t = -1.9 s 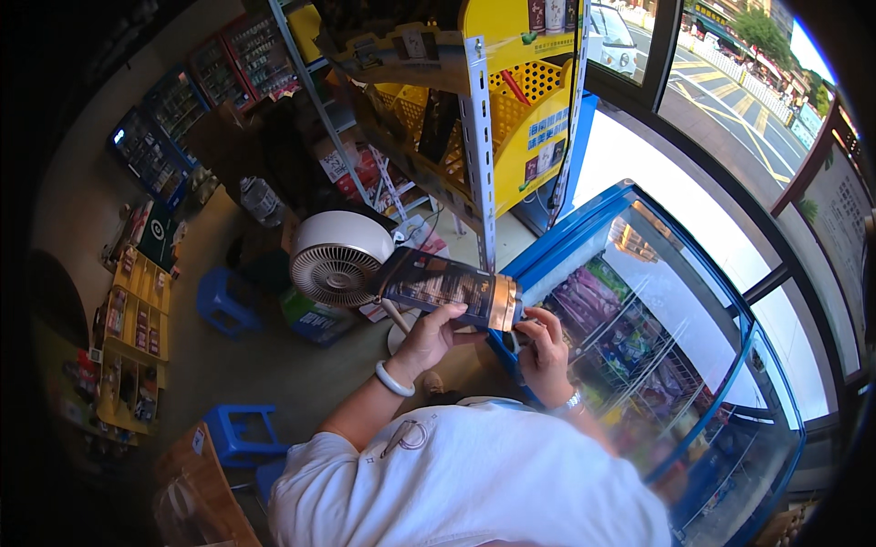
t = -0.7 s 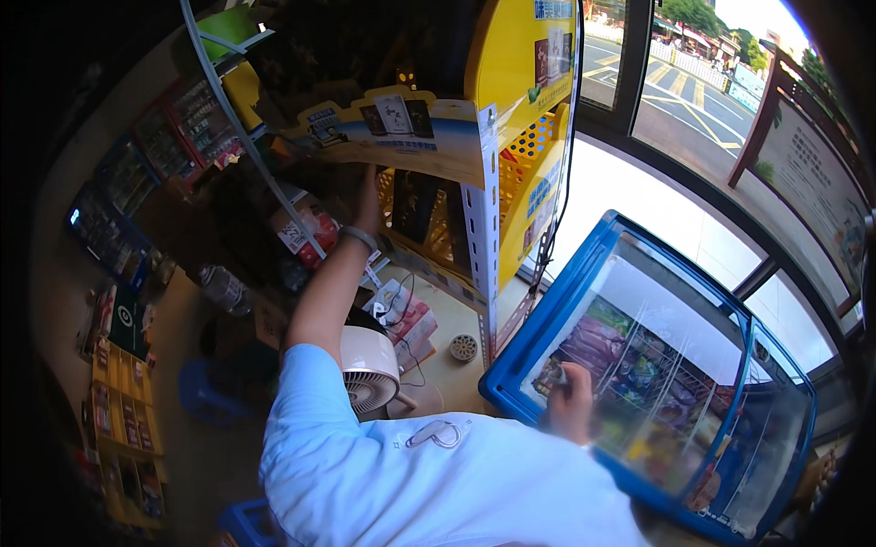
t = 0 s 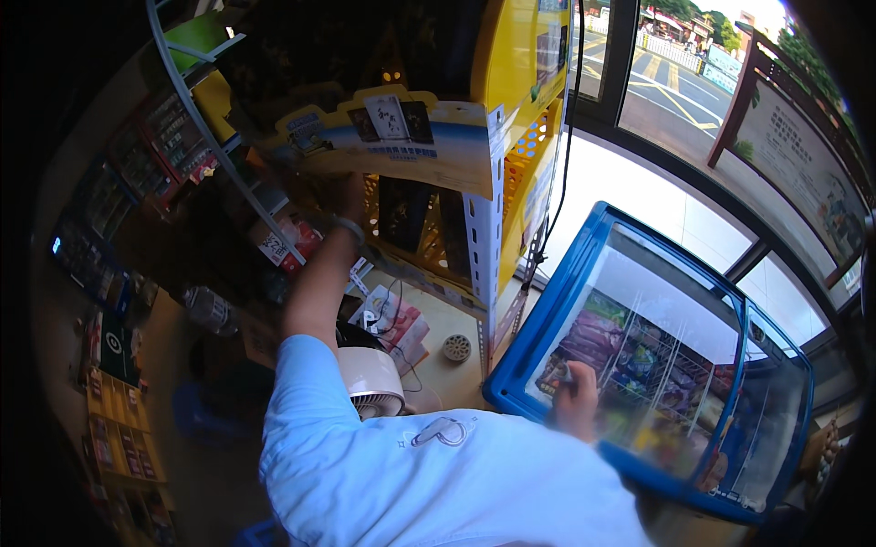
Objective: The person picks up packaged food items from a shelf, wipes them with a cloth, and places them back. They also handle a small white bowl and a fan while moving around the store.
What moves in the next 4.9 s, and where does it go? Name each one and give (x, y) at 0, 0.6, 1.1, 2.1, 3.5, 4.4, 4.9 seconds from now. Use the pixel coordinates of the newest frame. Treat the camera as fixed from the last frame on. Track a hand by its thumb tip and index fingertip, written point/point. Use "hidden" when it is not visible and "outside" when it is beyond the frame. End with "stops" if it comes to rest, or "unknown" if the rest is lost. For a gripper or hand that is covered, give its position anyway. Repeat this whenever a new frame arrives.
dark snack pouch with copper trim: (402, 213) (402, 213) (402, 213) (402, 213) (527, 337) (551, 366) (543, 374)
grey wiping cloth: (560, 375) (554, 375) (555, 379) (548, 379) (611, 392) (525, 378) (552, 356)
left hand: (356, 157)/(340, 153) (372, 146)/(361, 142) (384, 152)/(374, 143) (370, 162)/(373, 158) (478, 339)/(476, 320) (509, 383)/(525, 375) (507, 381)/(529, 377)
right hand: (566, 383)/(571, 366) (563, 386)/(568, 370) (565, 392)/(569, 374) (556, 389)/(558, 371) (629, 361)/(626, 358) (510, 404)/(509, 374) (546, 375)/(551, 349)

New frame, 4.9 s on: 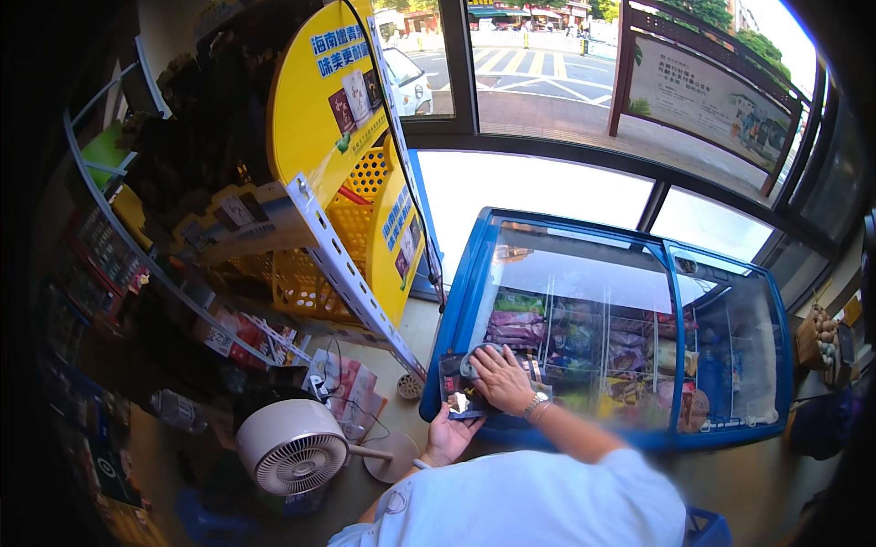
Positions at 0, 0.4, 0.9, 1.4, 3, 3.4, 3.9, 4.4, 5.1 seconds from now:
dark snack pouch with copper trim: (479, 383) (479, 390) (494, 383) (478, 391) (478, 375) (468, 374) (449, 388) (475, 392) (461, 402)
grey wiping cloth: (476, 364) (491, 356) (456, 390) (506, 346) (548, 363) (476, 376) (453, 384) (425, 390) (481, 361)
left hand: (443, 399)/(464, 390) (441, 388)/(467, 383) (442, 385)/(471, 381) (445, 387)/(471, 384) (458, 412)/(463, 384) (452, 415)/(456, 382) (411, 405)/(420, 388) (422, 400)/(441, 390) (413, 402)/(440, 394)
right hand: (476, 382)/(473, 358) (493, 369)/(491, 348) (456, 409)/(447, 389) (505, 356)/(500, 343) (573, 326)/(553, 339) (481, 378)/(473, 376) (463, 400)/(450, 382) (438, 410)/(426, 392) (481, 372)/(476, 359)

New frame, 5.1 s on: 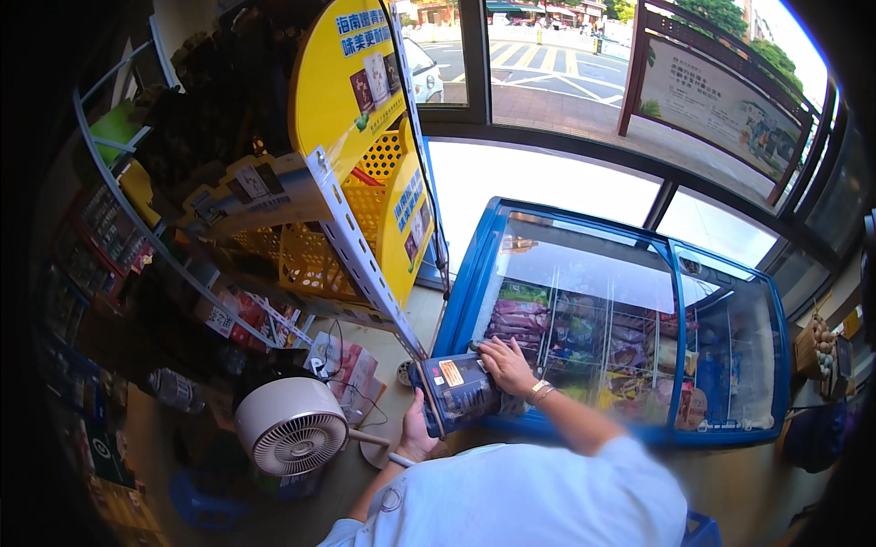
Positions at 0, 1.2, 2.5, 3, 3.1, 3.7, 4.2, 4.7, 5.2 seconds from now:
dark snack pouch with copper trim: (461, 390) (463, 389) (454, 382) (465, 372) (473, 357) (452, 374) (448, 366) (476, 384) (473, 388)
grey wiping cloth: (483, 349) (491, 348) (520, 355) (507, 374) (448, 384) (494, 342) (536, 376) (484, 371) (525, 390)
left hand: (414, 387)/(441, 380) (434, 389)/(446, 380) (407, 387)/(424, 377) (423, 369)/(448, 360) (422, 364)/(450, 358) (411, 376)/(434, 364) (412, 377)/(426, 367) (472, 401)/(478, 386) (445, 400)/(453, 387)
right hand: (483, 359)/(478, 347) (496, 362)/(493, 350) (509, 358)/(514, 336) (500, 370)/(496, 353) (459, 412)/(448, 384) (511, 370)/(501, 350) (533, 361)/(532, 340) (478, 394)/(478, 350) (513, 380)/(516, 363)

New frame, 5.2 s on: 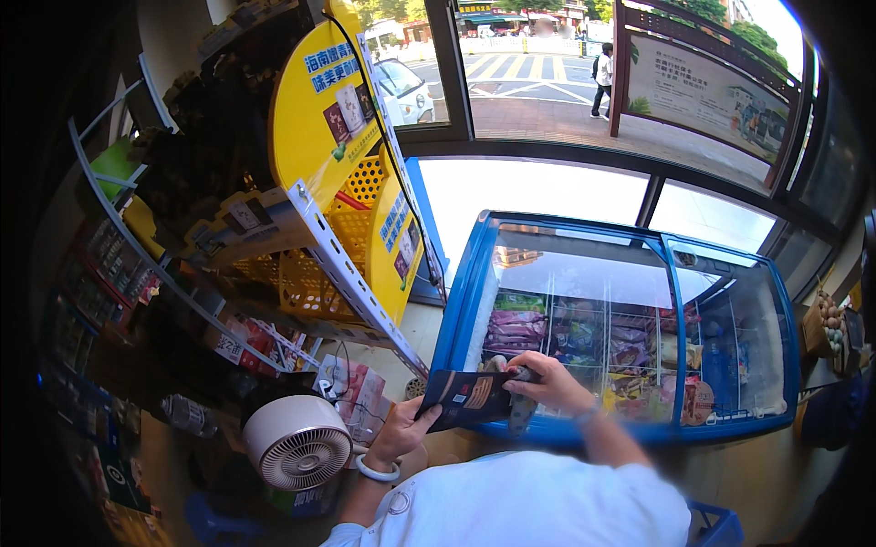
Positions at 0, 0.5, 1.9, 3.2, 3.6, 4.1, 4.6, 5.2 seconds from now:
dark snack pouch with copper trim: (468, 397) (467, 362) (460, 360) (531, 332) (549, 327) (548, 330) (543, 334) (523, 303)
grey wiping cloth: (520, 397) (518, 372) (450, 377) (542, 402) (548, 406) (557, 410) (555, 409) (539, 395)
left hand: (441, 409)/(449, 397) (448, 395)/(434, 370) (459, 395)/(458, 373) (441, 369)/(433, 333) outside outside outside (510, 353)/(496, 287)
right hand: (507, 387)/(509, 370) (506, 371)/(511, 361) (462, 409)/(450, 385) (555, 349)/(544, 346) (569, 351)/(557, 348) (572, 354)/(560, 352) (567, 356)/(556, 354) (550, 354)/(551, 341)

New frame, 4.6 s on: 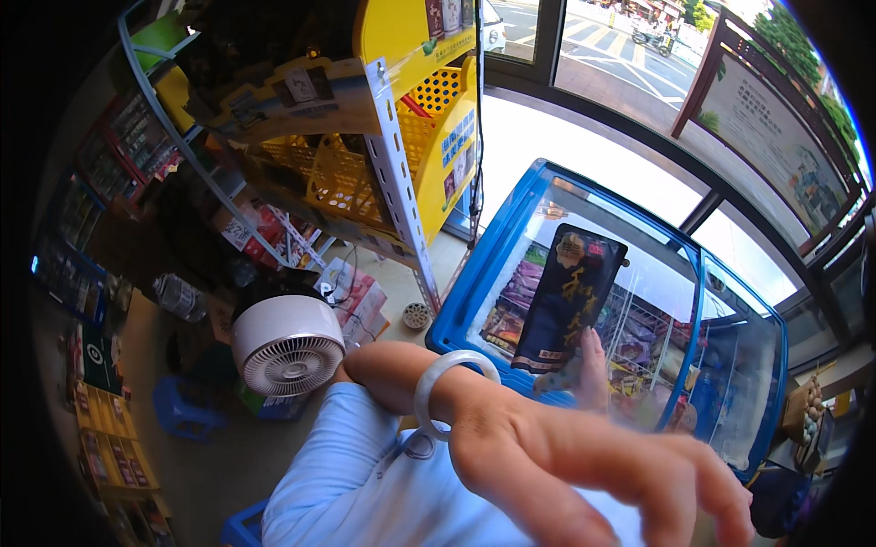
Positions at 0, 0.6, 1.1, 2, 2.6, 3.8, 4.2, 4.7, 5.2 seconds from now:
dark snack pouch with copper trim: (569, 299) (572, 263) (462, 289) (283, 185) (227, 258) (258, 295) (258, 294) (257, 287) (259, 284)
grey wiping cloth: (558, 379) (549, 360) (508, 338) (465, 316) (309, 159) (355, 200) (359, 204) (377, 200) hidden
left hand: outside (557, 312)/(575, 239) (407, 271)/(409, 258) (241, 194)/(243, 183) (185, 296)/(181, 278) (227, 331)/(219, 320) (229, 330)/(221, 318) (233, 324)/(225, 311) (234, 326)/(227, 309)
right hand: (586, 330)/(576, 324) (573, 322)/(576, 310) (511, 318)/(518, 297) (453, 319)/(462, 305) (318, 180)/(310, 161) (350, 194)/(353, 188) (357, 204)/(355, 205) (352, 202)/(363, 194) (345, 122)/(359, 110)

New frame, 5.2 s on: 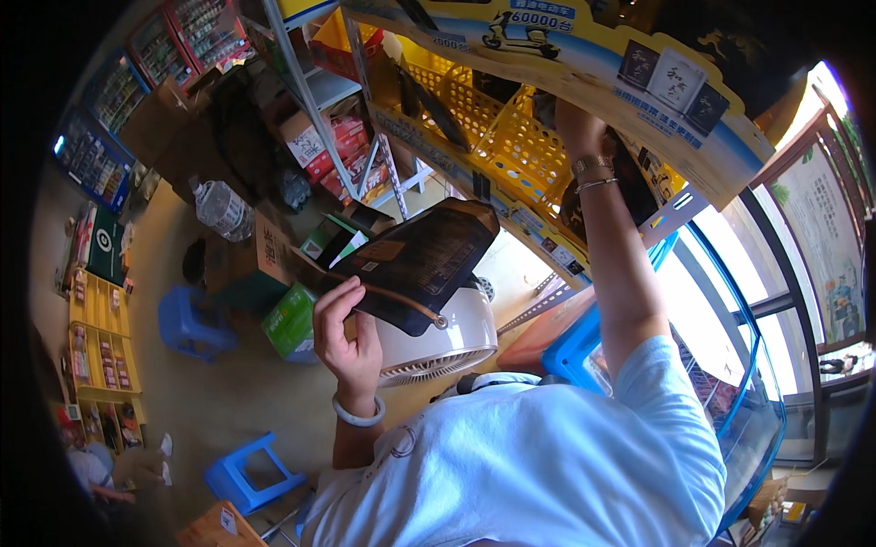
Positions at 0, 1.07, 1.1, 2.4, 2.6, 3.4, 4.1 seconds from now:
dark snack pouch with copper trim: (416, 263) (423, 267) (422, 267) (428, 279) (425, 304) (329, 267) (306, 348)
grey wiping cloth: hidden hidden hidden hidden hidden (540, 151) (555, 117)
dark display card with white tab: (550, 112) (550, 112) (550, 112) (507, 199) (511, 231) (272, 258) (263, 346)
left hand: (357, 308)/(358, 288) (362, 310)/(364, 292) (363, 311)/(364, 293) (385, 314)/(385, 290) (388, 315)/(370, 272) (243, 324)/(230, 301) (261, 416)/(245, 395)
right hand: (548, 88)/(564, 82) (581, 85)/(588, 77) (582, 84)/(588, 76) (530, 215)/(549, 199) (528, 247)/(550, 226) (543, 119)/(552, 122) (534, 109)/(536, 112)

